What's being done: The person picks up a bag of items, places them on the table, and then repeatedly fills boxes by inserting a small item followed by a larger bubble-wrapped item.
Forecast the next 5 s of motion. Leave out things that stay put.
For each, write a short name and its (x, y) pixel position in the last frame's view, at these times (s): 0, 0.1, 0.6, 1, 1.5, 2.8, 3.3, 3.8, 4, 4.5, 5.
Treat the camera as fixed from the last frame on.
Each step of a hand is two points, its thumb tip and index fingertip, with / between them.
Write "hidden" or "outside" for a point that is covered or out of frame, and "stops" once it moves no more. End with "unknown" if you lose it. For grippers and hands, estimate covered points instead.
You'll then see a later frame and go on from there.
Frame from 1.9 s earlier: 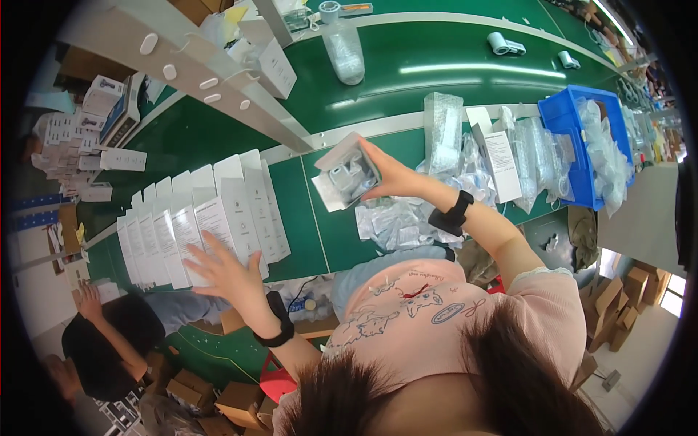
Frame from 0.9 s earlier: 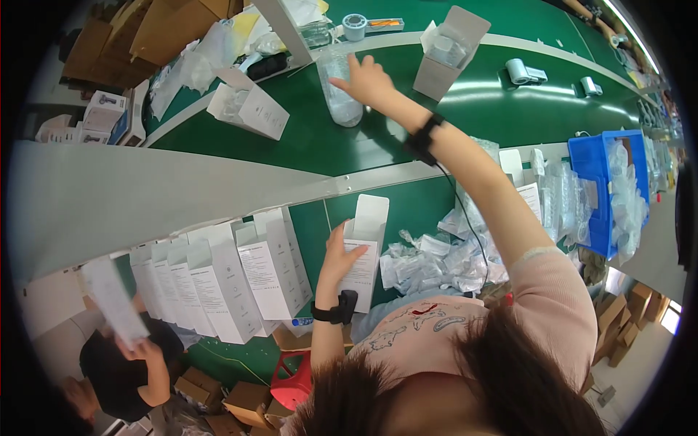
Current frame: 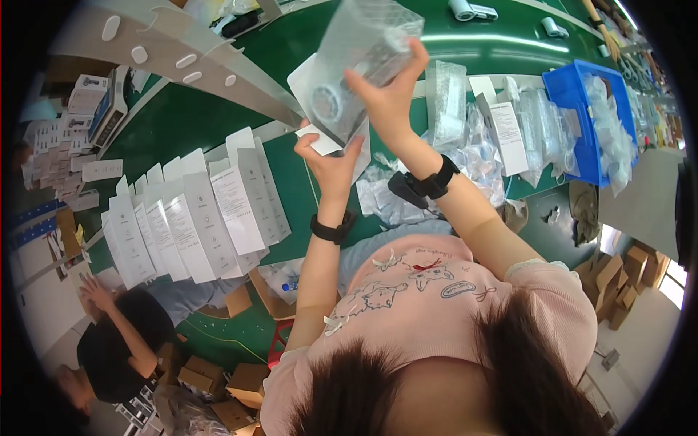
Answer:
white carton: (325, 120) (329, 141) (347, 139) (343, 147) (330, 148) (335, 21) stops
white carton: hidden hidden hidden hidden (241, 208) (331, 175) (340, 115) (339, 158) (332, 159) (302, 150) (323, 167)
bubble-wrapped handheld fan: (360, 62) (315, 96) (354, 137) (346, 141) hidden hidden hidden hidden hidden hidden hidden
bubble-wrapped handheld fan: hidden hidden hidden hidden (380, 21) (345, 28) (400, 39) (349, 96) (357, 103) (307, 155) (329, 183)
small bagged accessory: hidden hidden hidden (396, 140) (339, 145) hidden hidden hidden hidden hidden hidden
left hand: (361, 139)/(314, 135) (361, 143)/(314, 141) (372, 166)/(328, 149) (340, 154)/(330, 151) (318, 150)/(305, 141) (338, 179)/(316, 151) (359, 149)/(326, 122) (362, 152)/(315, 150) (362, 153)/(315, 155) (339, 164)/(292, 173) (344, 186)/(326, 173)
right hand: (354, 73)/(393, 38) (345, 112)/(358, 76) (408, 168)/(400, 157) (409, 147)/(410, 136) (367, 161)/(349, 145) (331, 19)/(336, 5) (398, 41)/outside (356, 77)/(401, 37) (366, 83)/(409, 52) (372, 153)/(371, 142) (375, 203)/(369, 200)

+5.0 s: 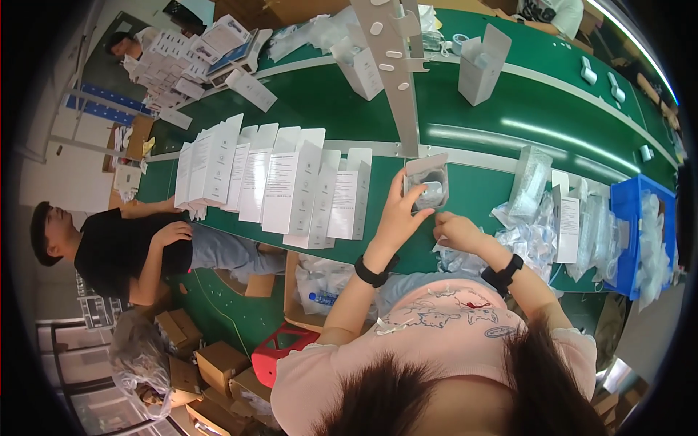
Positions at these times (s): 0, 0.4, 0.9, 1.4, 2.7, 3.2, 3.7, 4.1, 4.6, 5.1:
white carton: (426, 183) (426, 174) (423, 172) (429, 182) (425, 176) (485, 94) (429, 64) stops
white carton: (349, 196) (349, 196) (349, 196) (349, 196) (349, 196) (349, 196) (384, 217) (387, 221) (459, 150) (454, 153)
bubble-wrapped handheld fan: (530, 182) (530, 182) (530, 182) (530, 182) (530, 182) (530, 182) (527, 186) (524, 190) (531, 135) (472, 157)
small bagged accessory: hidden (461, 197) (420, 177) (423, 193) (429, 186) hidden hidden hidden hidden hidden
left hand: (433, 208)/(425, 190) (416, 187)/(409, 182) (406, 178)/(402, 174) (407, 182)/(403, 179) (412, 179)/(408, 179) (369, 197)/(344, 170) (385, 235)/(361, 204) (383, 209)/(370, 189) (462, 182)/(445, 147) (466, 195)/(436, 170)
right hand: (444, 242)/(440, 237) (471, 195)/(475, 190) (431, 203)/(416, 196) (441, 205)/(434, 195) (432, 209)/(430, 185) (477, 134)/(501, 98) (485, 97)/(502, 71) (521, 171)/(534, 158) (556, 123)/(557, 116) (472, 170)/(481, 149)

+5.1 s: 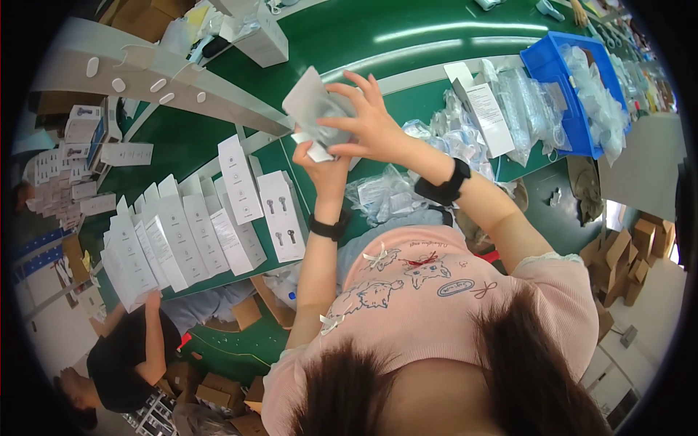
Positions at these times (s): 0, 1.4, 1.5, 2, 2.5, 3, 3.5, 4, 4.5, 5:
white carton: (316, 114) (328, 140) (327, 134) (322, 71) (170, 77) stops
white carton: (281, 216) (281, 216) (281, 216) (289, 187) (310, 197) (310, 138) (315, 130) (356, 112) (339, 125) (291, 122)
bubble-wrapped handheld fan: (515, 112) (515, 112) (515, 112) (515, 112) (515, 112) (515, 112) (516, 105) (425, 70) (346, 129) (315, 136)
small bagged accessory: hidden (338, 149) (335, 147) (324, 94) hidden hidden hidden hidden hidden hidden
small bagged accessory: hidden hidden hidden hidden hidden hidden hidden hidden (493, 58) (473, 53)
left hand: (358, 144)/(312, 139) (321, 149)/(313, 147) (307, 156)/(298, 148) (306, 199)/(274, 178) (313, 200)/(286, 167) (299, 163)/(252, 142) (335, 156)/(298, 137) (369, 145)/(344, 125) (356, 156)/(321, 149) (322, 160)/(291, 138)
right hand: (345, 121)/(340, 97) (357, 176)/(339, 162) (357, 176)/(339, 157) (338, 105)/(327, 61) (359, 42)/(365, 6) (502, 97)/(510, 83) (504, 101)/(519, 90) (457, 47)/(469, 29) (369, 135)/(362, 115) (473, 50)/(476, 33)

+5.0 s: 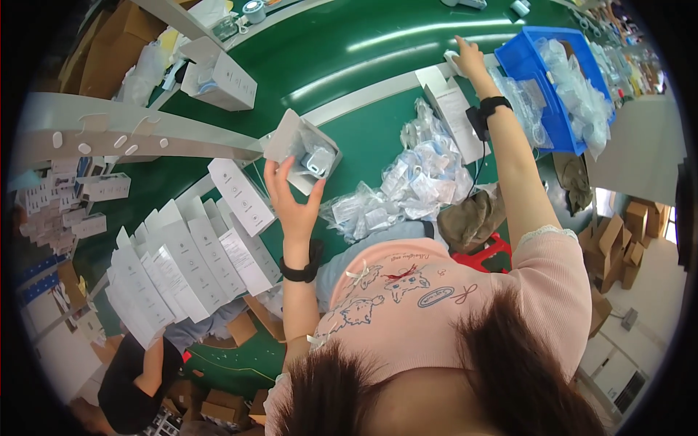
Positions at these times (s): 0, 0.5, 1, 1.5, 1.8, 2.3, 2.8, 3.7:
white carton: (303, 153) (291, 156) (284, 153) (289, 87) (312, 18) (190, 90) stops
white carton: (242, 196) (242, 196) (242, 196) (250, 199) (288, 213) (293, 173) (313, 129) (302, 136)
bubble-wrapped handheld fan: (316, 159) (299, 157) hidden hidden hidden hidden hidden hidden
bubble-wrapped handheld fan: (519, 107) (519, 107) (519, 107) (519, 107) (519, 107) (519, 107) (519, 107) (325, 84)
small bagged accessory: (455, 61) (334, 111) (282, 162) hidden hidden hidden hidden hidden
left hand: (325, 181)/(293, 163) (284, 164)/(277, 171) (281, 162)/(274, 166) (276, 202)/(232, 195) (294, 210)/(252, 206) (316, 214)/(261, 192) (335, 176)/(280, 124) (345, 148)/(296, 142)
right hand: (454, 57)/(456, 41) (371, 111)/(355, 90) (329, 184)/(308, 175) (302, 117)/(295, 57) (307, 27)/outside (313, 200)/(304, 145) (459, 79)/(467, 63) (324, 83)/(360, 57)

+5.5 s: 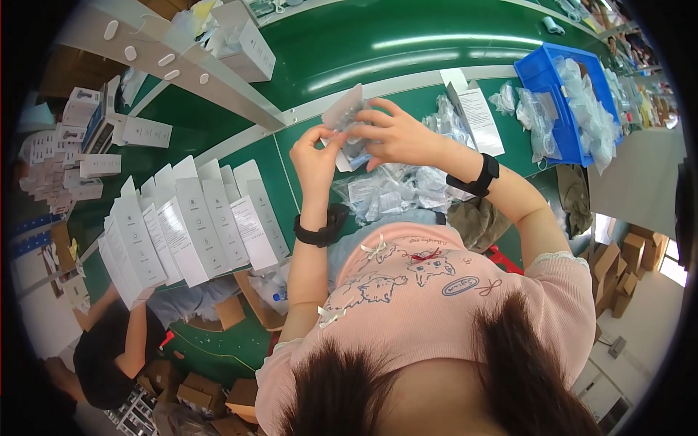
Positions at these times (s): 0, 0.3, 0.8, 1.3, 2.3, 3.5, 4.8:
white carton: (347, 129) (354, 121) (375, 14) (196, 87) stops
white carton: (258, 220) (258, 220) (293, 204) (298, 203) (370, 97) (344, 124) (337, 122)
bubble-wrapped handheld fan: (539, 123) (539, 123) (539, 123) (539, 123) (472, 73) (342, 134) hidden
small bagged accessory: (354, 142) (357, 139) (356, 56) hidden hidden hidden hidden
small bagged accessory: hidden hidden hidden hidden hidden (442, 126) (346, 130)
left hand: (343, 135)/(334, 136) (300, 170)/(280, 155) (305, 223)/(272, 195) (294, 200)/(273, 183) (381, 135)/(343, 112) (354, 151)/(336, 139) (334, 136)/(326, 137)
right hand: (377, 152)/(365, 148) (373, 156)/(361, 133) (361, 71)/(370, 24) (438, 53)/(446, 35) (499, 68)/(521, 50) (447, 148)/(447, 134) (367, 161)/(360, 145)

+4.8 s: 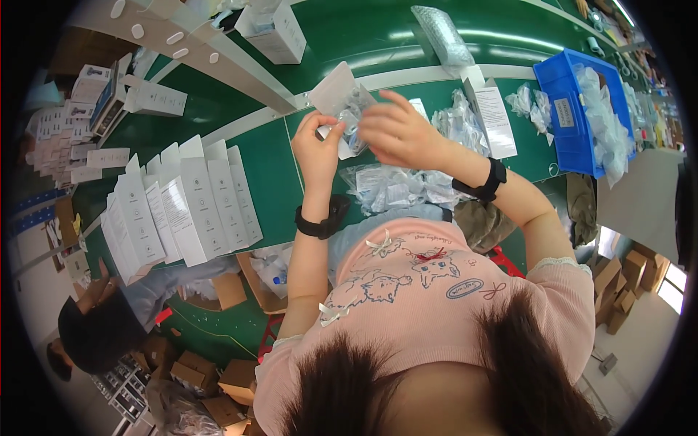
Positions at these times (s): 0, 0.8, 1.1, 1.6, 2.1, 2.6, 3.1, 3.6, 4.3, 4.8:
white carton: (344, 109) (334, 83) outside (318, 1) stops
white carton: (191, 213) (195, 202) (288, 173) (312, 184) (302, 155) (347, 121) (348, 83) (327, 116) (336, 116) (389, 5)
bubble-wrapped handheld fan: (443, 38) (443, 38) (443, 38) (400, 49) (421, 76) (448, 78) (363, 84) (334, 120) hidden hidden
small bagged accessory: (354, 118) (357, 101) hidden hidden hidden hidden hidden hidden hidden hidden
small bagged accessory: hidden hidden (418, 111) (418, 111) (418, 111) (418, 111) (418, 111) (413, 106) (340, 119) hidden
left hand: (342, 123)/(333, 123) (207, 216)/(173, 200) (303, 206)/(269, 179) (311, 178)/(291, 161) (326, 163)/(295, 128) (358, 153)/(342, 124) (366, 125)/(337, 109) (341, 139)/(321, 127) (318, 124)/(310, 123) (232, 195)/(206, 175)
right hand: (374, 151)/(367, 134) (364, 128)/(356, 63) (349, 19)/outside (390, 42)/(402, 13) (419, 59)/(428, 25) (463, 68)/(462, 50) (373, 91)/(380, 57) (408, 107)/(409, 85) (350, 140)/(347, 84) (383, 12)/outside

